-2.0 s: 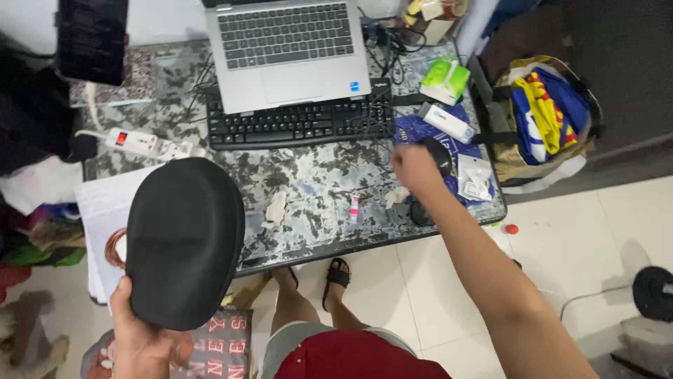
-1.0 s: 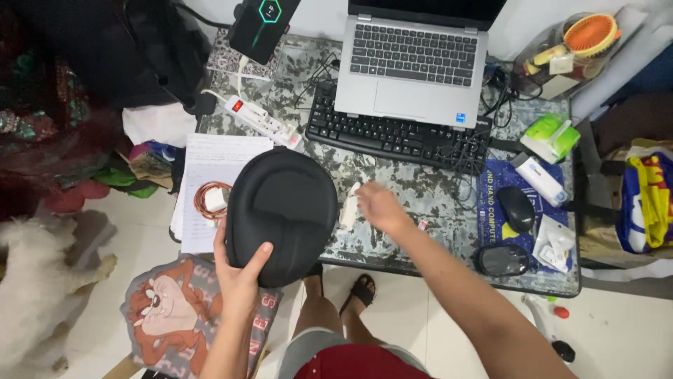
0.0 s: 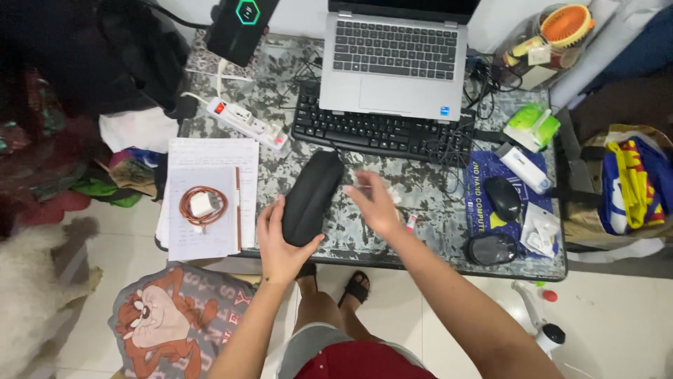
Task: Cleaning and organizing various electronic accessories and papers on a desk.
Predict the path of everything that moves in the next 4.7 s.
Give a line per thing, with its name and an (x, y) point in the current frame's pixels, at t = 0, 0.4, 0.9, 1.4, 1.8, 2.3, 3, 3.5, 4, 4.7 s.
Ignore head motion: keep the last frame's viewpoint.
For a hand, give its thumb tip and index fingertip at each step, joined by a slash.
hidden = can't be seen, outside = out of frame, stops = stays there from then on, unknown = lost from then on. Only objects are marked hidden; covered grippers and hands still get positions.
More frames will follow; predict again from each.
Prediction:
black zippered headphone case: (312, 197) (314, 199) (309, 201) (278, 224) (294, 218) (312, 219) (273, 217) (286, 212) (295, 198) (298, 241)
crumpled white tissues: (392, 196) (392, 196) (392, 196) (382, 203) (367, 170) (316, 175) (364, 188) (327, 158) (290, 212) (280, 185)
left hand: (320, 237)/(279, 196) (305, 206)/(290, 192) (301, 186)/(286, 174) (229, 216)/(245, 215) (241, 210)/(260, 202) (266, 204)/(282, 201) (224, 207)/(242, 205) (250, 206)/(254, 201) (283, 206)/(270, 195) (251, 211)/(268, 216)
right hand: (350, 192)/(357, 175) (319, 186)/(333, 155) (318, 189)/(328, 154) (386, 218)/(370, 189) (372, 187)/(364, 174) (332, 196)/(313, 172) (372, 192)/(361, 181) (339, 164)/(336, 154) (298, 243)/(278, 237) (311, 184)/(291, 177)

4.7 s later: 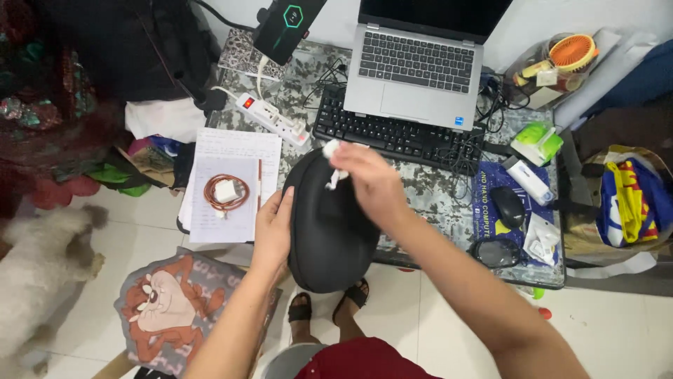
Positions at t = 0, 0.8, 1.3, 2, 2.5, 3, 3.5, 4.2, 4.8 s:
black zippered headphone case: (330, 223) (295, 245) (274, 213) (301, 233) (295, 262) (279, 218) (283, 206) (272, 207) (276, 219)
crumpled white tissues: (334, 160) (251, 229) (245, 264) (231, 244) (292, 213) (323, 244) (238, 260) (221, 284) (292, 217)
left hand: (290, 192)/(304, 199) (248, 210)/(267, 215) (217, 193)/(237, 192) (262, 218)/(271, 208) (252, 222)/(270, 223) (228, 204)/(256, 193) (237, 204)/(261, 194) (223, 196)/(248, 188) (237, 205)/(254, 197)
right hand: (351, 168)/(336, 160) (281, 239)/(267, 230) (283, 261)/(264, 249) (265, 265)/(250, 250) (300, 218)/(299, 194) (343, 236)/(352, 217) (277, 275)/(257, 250) (266, 292)/(245, 275) (325, 224)/(316, 211)

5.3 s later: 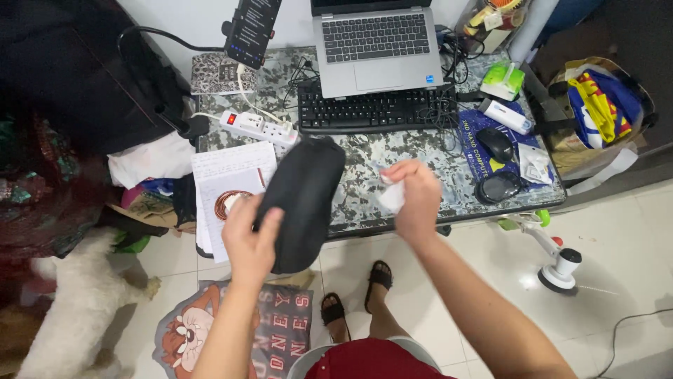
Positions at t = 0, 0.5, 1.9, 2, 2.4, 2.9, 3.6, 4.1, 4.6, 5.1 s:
black zippered headphone case: (302, 202) (317, 201) (311, 190) (307, 189) (323, 211) (303, 210) (325, 227) (314, 211) (309, 195) (312, 182)
crumpled white tissues: (391, 194) hidden hidden (318, 222) (298, 208) (326, 200) (359, 192) (333, 256) (357, 208) (372, 204)
left hand: (278, 209)/(264, 198) (306, 222)/(290, 198) (289, 201)/(262, 181) (284, 201)/(257, 183) (294, 218)/(273, 187) (307, 235)/(263, 192) (280, 235)/(283, 205) (279, 227)/(294, 221) (279, 211)/(264, 193) (311, 201)/(272, 174)
right hand: (404, 175)/(395, 178) (354, 167)/(354, 156) (342, 220)/(332, 190) (339, 234)/(319, 208) (330, 197)/(299, 187) (314, 216)/(293, 208) (366, 177)/(352, 169) (362, 232)/(345, 221) (369, 208)/(358, 195) (386, 196)/(378, 191)

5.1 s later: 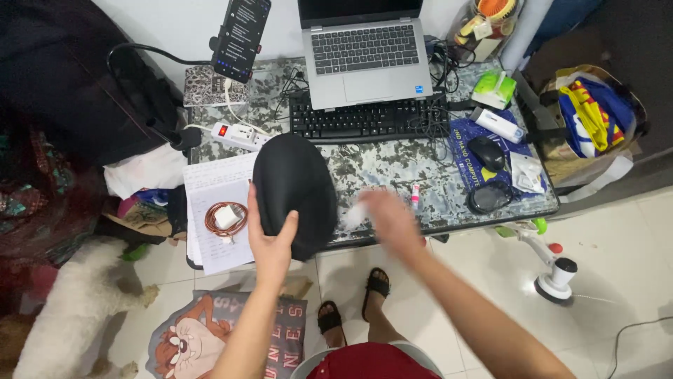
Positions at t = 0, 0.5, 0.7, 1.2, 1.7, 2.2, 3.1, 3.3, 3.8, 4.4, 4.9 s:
black zippered headphone case: (294, 194) (311, 154) (334, 157) (359, 188) (346, 183) (323, 189) (335, 196) (336, 209) (319, 203) (322, 190) (328, 200)
crumpled white tissues: (354, 216) (434, 188) (434, 188) (434, 188) (434, 188) (431, 191) (310, 209) (316, 193) (367, 158) (417, 163) (417, 163)
left hand: (293, 214)/(253, 187) (323, 201)/(285, 153) (345, 205)/(348, 169) (346, 247)/(352, 191) (323, 198)/(306, 184) (303, 205)/(267, 176) (320, 228)/(278, 185) (324, 228)/(285, 186) (310, 221)/(270, 188) (323, 209)/(297, 151) (326, 213)/(309, 181)
right hand: (371, 206)/(363, 201) (389, 166)/(397, 146) (360, 167)/(376, 158) (396, 181)/(379, 172) (393, 184)/(374, 177) (433, 193)/(430, 187) (322, 220)/(310, 217) (321, 192)/(321, 184) (375, 166)/(368, 154) (344, 189)/(332, 162) (358, 211)/(338, 175)

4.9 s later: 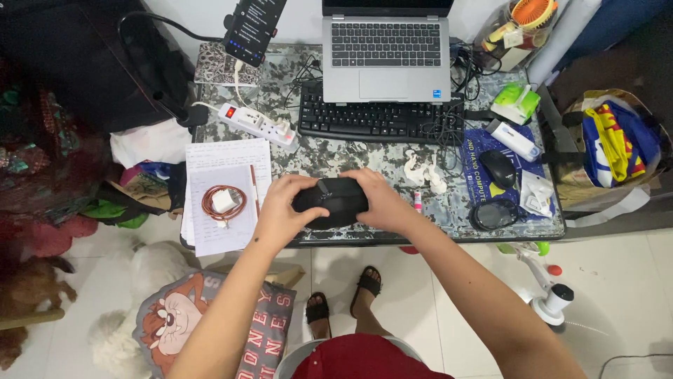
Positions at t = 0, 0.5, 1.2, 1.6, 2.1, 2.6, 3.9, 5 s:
black zippered headphone case: (330, 202) (349, 187) (338, 197) (338, 199) (341, 197) (347, 200) (317, 187) (325, 191)
left hand: (327, 215)/(312, 181) (286, 196)/(281, 195) (330, 254)/(316, 239) (318, 245)/(340, 202) (318, 240)/(342, 197) (327, 239)/(354, 192) (257, 96)/(268, 85) (359, 217)/(367, 190)
right hand: (360, 216)/(343, 177) (389, 214)/(398, 171) (375, 196)/(372, 185) (370, 198)/(370, 191) (385, 219)/(388, 216) (397, 180)/(384, 161) (361, 185)/(351, 165) (379, 185)/(370, 192)

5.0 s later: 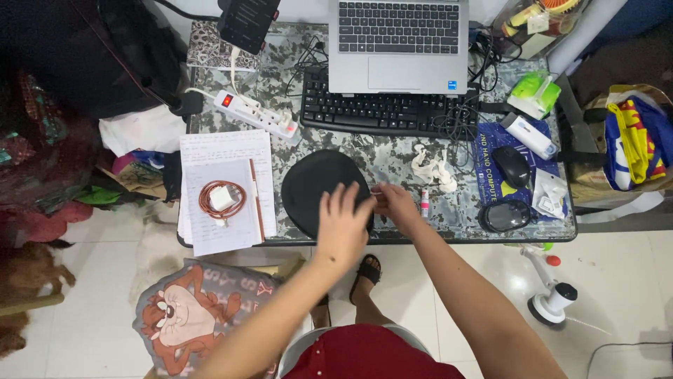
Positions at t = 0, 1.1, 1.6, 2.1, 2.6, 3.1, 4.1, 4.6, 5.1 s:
black zippered headphone case: (325, 194) (325, 206) (328, 191) (333, 203) (302, 173) (329, 161) (342, 178) (368, 174) (368, 174)
white charger with coiled red cable: (222, 198) (222, 198) (222, 198) (222, 198) (222, 198) (222, 198) (222, 198) (222, 198) (239, 194)
left hand: (362, 227)/(371, 199) (302, 194)/(281, 187) (310, 195)/(294, 174) (315, 205)/(299, 174) (269, 183)/(260, 178) (294, 201)/(312, 194) (320, 181)/(330, 177) (274, 201)/(263, 196) (230, 191)/(218, 185)
right hand: (383, 184)/(373, 191) (351, 233)/(369, 201) (358, 203)/(375, 161) (314, 166)/(305, 169) (379, 170)/(365, 159) (390, 166)/(382, 159) (400, 191)/(403, 188) (426, 156)/(425, 150) (259, 189)/(264, 179)

